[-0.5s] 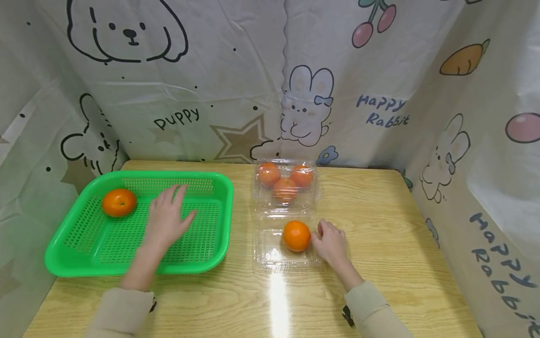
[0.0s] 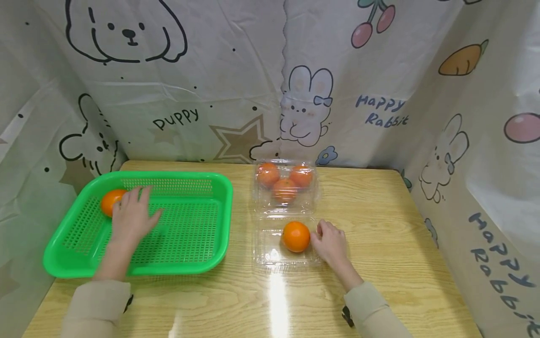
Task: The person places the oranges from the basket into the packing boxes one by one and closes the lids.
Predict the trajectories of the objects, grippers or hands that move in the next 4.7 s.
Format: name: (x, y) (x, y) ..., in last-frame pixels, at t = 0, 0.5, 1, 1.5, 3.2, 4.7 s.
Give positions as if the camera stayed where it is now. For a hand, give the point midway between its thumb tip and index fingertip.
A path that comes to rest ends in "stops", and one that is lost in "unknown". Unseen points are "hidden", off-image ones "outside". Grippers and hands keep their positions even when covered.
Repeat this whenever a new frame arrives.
orange with stem mark: (116, 203) (118, 201) (120, 201) (119, 200) (119, 204) (138, 199)
left hand: (154, 197) (137, 199) (134, 197) (138, 197) (125, 202) (143, 197)

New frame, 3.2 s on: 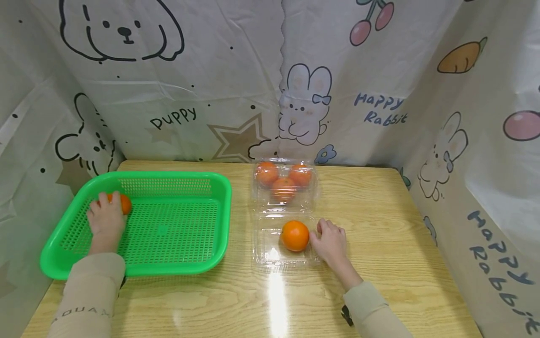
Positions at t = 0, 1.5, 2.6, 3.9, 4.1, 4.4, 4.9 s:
orange with stem mark: (116, 205) (135, 200) (178, 188) (247, 213) (256, 220) (266, 232) (274, 243)
left hand: (122, 203) (141, 197) (181, 189) (247, 216) (255, 223) (265, 233) (274, 244)

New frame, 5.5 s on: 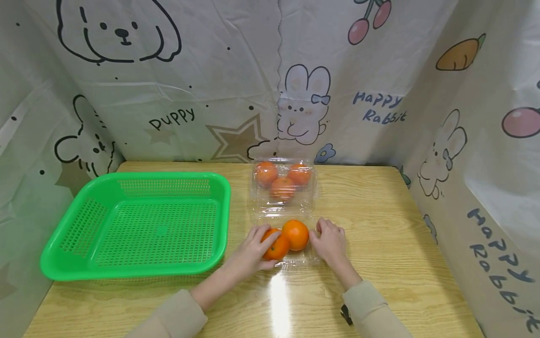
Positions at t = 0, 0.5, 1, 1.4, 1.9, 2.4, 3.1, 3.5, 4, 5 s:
left hand: (274, 244) (273, 243) (274, 242) (275, 242) (275, 241) (276, 234) (264, 197) (257, 190) (253, 182) (256, 175)

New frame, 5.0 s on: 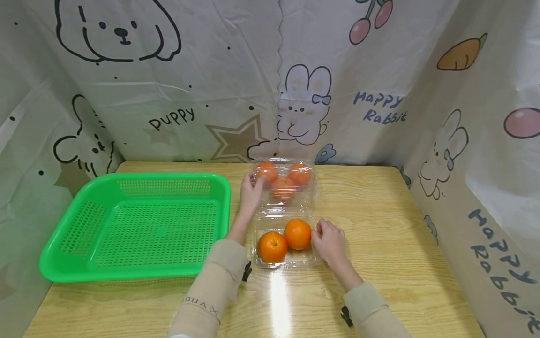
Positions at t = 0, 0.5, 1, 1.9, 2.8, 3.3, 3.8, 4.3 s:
left hand: (256, 175) (258, 174) (258, 176) (262, 191) (265, 207) (264, 211) stops
right hand: (309, 230) (309, 230) (309, 230) (310, 230) (309, 230) (308, 229) (317, 216) (315, 208)

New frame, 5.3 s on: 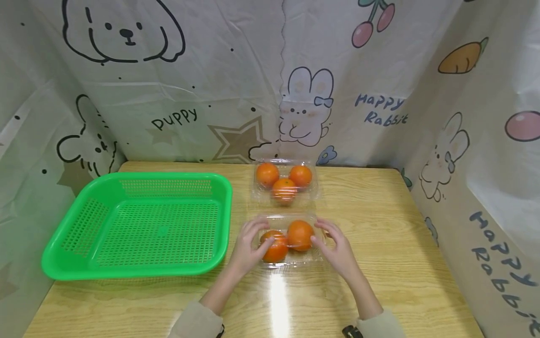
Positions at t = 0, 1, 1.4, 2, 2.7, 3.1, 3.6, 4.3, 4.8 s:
left hand: (267, 231) (267, 248) (267, 250) (259, 247) (251, 244) (254, 254) (254, 256) (254, 255) (254, 245)
right hand: (306, 229) (304, 244) (304, 246) (313, 244) (315, 246) (313, 251) (313, 253) (313, 254) (312, 247)

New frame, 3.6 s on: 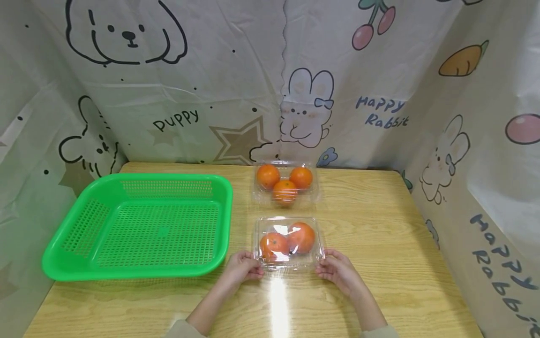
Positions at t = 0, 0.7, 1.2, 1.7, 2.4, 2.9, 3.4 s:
smooth round orange: (301, 238) (301, 238) (301, 238) (301, 238) (301, 232) (301, 225) (301, 222)
orange with stem mark: (274, 248) (274, 248) (274, 248) (274, 248) (274, 241) (275, 234) (274, 231)
clear plastic clamshell box: (289, 243) (289, 244) (288, 243) (288, 243) (287, 238) (288, 231) (288, 228)
left hand: (254, 257) (255, 257) (255, 247) (268, 251) (268, 244) (269, 236) (269, 233)
right hand: (313, 254) (313, 256) (312, 249) (302, 252) (302, 246) (301, 238) (301, 234)

